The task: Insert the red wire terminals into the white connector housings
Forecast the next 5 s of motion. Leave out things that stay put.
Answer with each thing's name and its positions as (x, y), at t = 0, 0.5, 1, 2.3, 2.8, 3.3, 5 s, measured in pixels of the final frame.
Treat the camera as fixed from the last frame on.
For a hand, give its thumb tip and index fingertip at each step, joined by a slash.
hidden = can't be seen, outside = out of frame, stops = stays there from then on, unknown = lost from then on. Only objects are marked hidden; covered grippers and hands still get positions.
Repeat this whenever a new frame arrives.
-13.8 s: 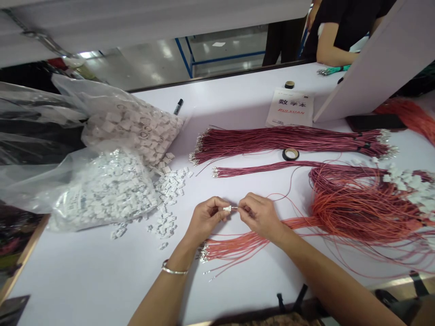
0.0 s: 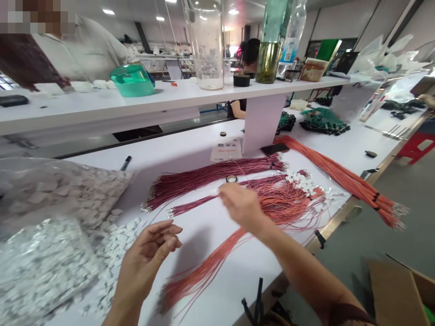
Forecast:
white connector housing: (220, 191) (287, 166) hidden hidden hidden hidden hidden
thin red wire pair with terminals: (249, 205) (275, 226) hidden hidden hidden hidden hidden
left hand: (173, 236)/(170, 224) (197, 222)/(197, 222) (191, 219)/(193, 221) (191, 220)/(193, 222) (193, 220)/(194, 223) (193, 220)/(193, 223) (223, 181)/(227, 173)
right hand: (222, 194)/(218, 196) (283, 169)/(286, 168) (239, 168)/(243, 164) (186, 250)/(191, 248) (192, 240)/(191, 243) (191, 242)/(189, 244) unknown

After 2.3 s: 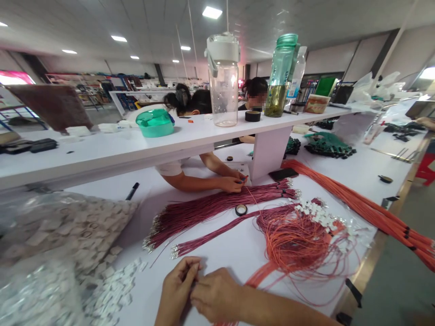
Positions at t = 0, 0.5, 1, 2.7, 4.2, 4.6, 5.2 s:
left hand: (199, 264)/(200, 264) (202, 263)/(201, 265) (202, 264)/(201, 266) (234, 212)/(236, 202) unknown
right hand: (192, 304)/(197, 301) (199, 290)/(198, 295) (197, 293)/(195, 296) unknown

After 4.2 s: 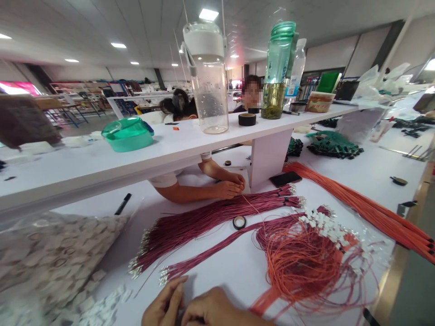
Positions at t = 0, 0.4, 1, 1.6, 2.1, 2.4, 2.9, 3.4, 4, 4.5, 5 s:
small bundle of orange-red wires: (262, 303) (262, 303) (262, 303) (262, 303) (262, 303) (262, 303) (262, 303) (262, 303) (262, 303) (262, 303) outside
thin dark red wire with terminal: hidden hidden hidden hidden hidden hidden hidden hidden hidden (238, 244) (254, 285)
right hand: outside outside outside outside outside outside outside outside (205, 283)/(202, 284) (208, 261)/(208, 261) (219, 304)/(217, 303)

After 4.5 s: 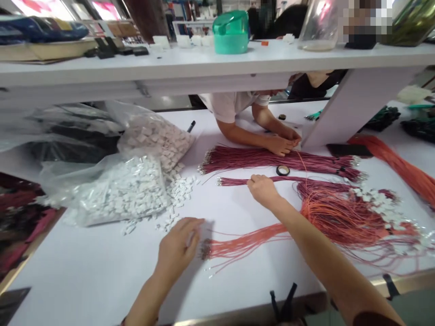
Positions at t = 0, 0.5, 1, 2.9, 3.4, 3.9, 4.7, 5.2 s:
small bundle of orange-red wires: (248, 241) (248, 225) (246, 222) hidden hidden hidden (243, 237) (241, 235)
thin dark red wire with terminal: (279, 184) (286, 213) (289, 217) (283, 215) (282, 219) (286, 217) (260, 217) (261, 216)
left hand: (201, 231)/(206, 221) (220, 227)/(222, 221) (216, 227)/(218, 211) unknown
right hand: (251, 185)/(250, 186) (256, 211)/(254, 211) (259, 217)/(257, 220) (254, 218)/(253, 216) (252, 224)/(251, 222) (254, 214)/(252, 215) (224, 209)/(224, 211) (226, 206)/(226, 208)

